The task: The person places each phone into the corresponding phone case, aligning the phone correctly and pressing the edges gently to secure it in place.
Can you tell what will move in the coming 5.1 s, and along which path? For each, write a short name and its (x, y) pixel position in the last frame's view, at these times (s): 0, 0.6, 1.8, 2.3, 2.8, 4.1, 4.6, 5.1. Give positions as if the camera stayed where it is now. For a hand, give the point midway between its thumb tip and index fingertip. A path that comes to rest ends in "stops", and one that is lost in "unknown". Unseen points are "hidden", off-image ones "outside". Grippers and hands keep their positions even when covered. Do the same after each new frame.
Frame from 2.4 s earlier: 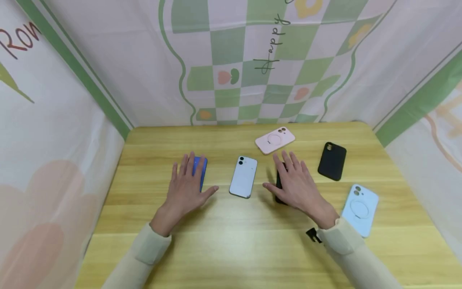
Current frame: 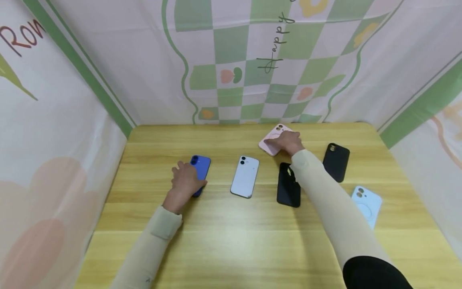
blue phone: (198, 175) (199, 174) (199, 171) (200, 164) (213, 162) (231, 168) stops
pink phone case with ring: (276, 140) (276, 139) (273, 136) (273, 132) (259, 130) (229, 149) (229, 151) (228, 155)
left hand: (208, 178) (207, 176) (206, 165) (209, 159) (221, 156) (229, 145) stops
right hand: (285, 140) (284, 137) (287, 135) (284, 128) (271, 127) (240, 144) (240, 148) (240, 152)

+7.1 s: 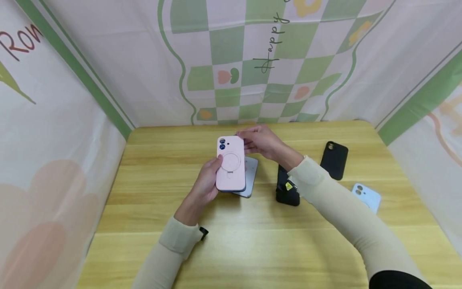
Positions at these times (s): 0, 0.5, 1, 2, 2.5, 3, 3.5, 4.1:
right hand: (246, 136) (247, 137) (247, 139) (241, 144) (245, 144) stops

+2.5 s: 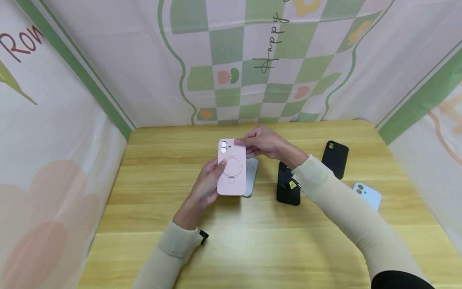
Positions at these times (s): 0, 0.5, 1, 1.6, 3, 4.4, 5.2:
pink phone case with ring: (232, 167) (232, 167) (232, 168) (231, 165) (230, 161) (222, 152) (222, 154)
left hand: (238, 157) (238, 158) (239, 159) (235, 158) (233, 155) (224, 147) (223, 149)
right hand: (245, 144) (246, 145) (246, 145) (245, 144) (247, 160) (246, 167) (249, 165)

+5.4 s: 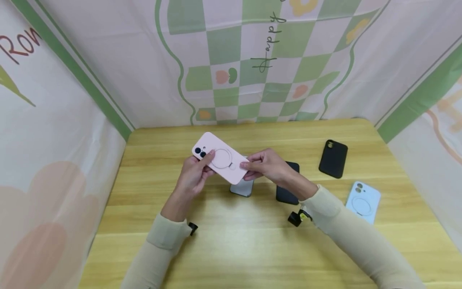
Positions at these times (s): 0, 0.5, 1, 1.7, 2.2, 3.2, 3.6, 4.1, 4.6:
left hand: (222, 151) (225, 152) (225, 150) (221, 146) (221, 145) (225, 149) (227, 150) (224, 152) (229, 163)
right hand: (250, 166) (252, 165) (252, 163) (250, 160) (245, 169) (247, 166) (245, 167) (247, 160) (238, 157)

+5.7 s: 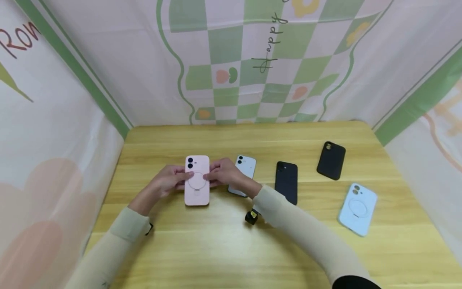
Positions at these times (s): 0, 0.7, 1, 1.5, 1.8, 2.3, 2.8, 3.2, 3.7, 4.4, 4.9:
left hand: (203, 173) (200, 177) (197, 178) (196, 178) (194, 175) (208, 159) (229, 165) (239, 168) (248, 174) (253, 181) (252, 178)
right hand: (214, 177) (212, 183) (211, 183) (212, 183) (213, 181) (246, 158) (309, 144) (346, 154) (342, 155) stops

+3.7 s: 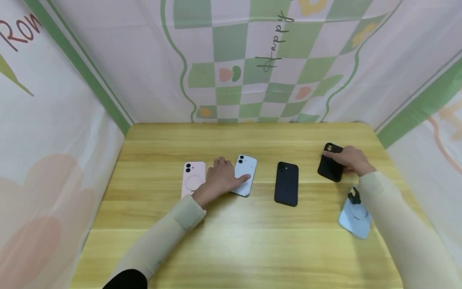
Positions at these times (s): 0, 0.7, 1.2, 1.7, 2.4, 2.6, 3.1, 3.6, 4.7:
white phone: (243, 175) (244, 174) (244, 172) (244, 173) (243, 172) (240, 168) (238, 163) (240, 164) (239, 168)
black phone case: (332, 162) (332, 162) (333, 161) (333, 157) (325, 149) (316, 146) (291, 137) (268, 137) (243, 147)
left hand: (249, 174) (253, 181) (252, 177) (253, 175) (253, 168) (250, 164) (251, 158) (252, 157) (241, 146)
right hand: (344, 157) (341, 157) (344, 157) (343, 153) (335, 143) (326, 140) (301, 131) (279, 130) (255, 140)

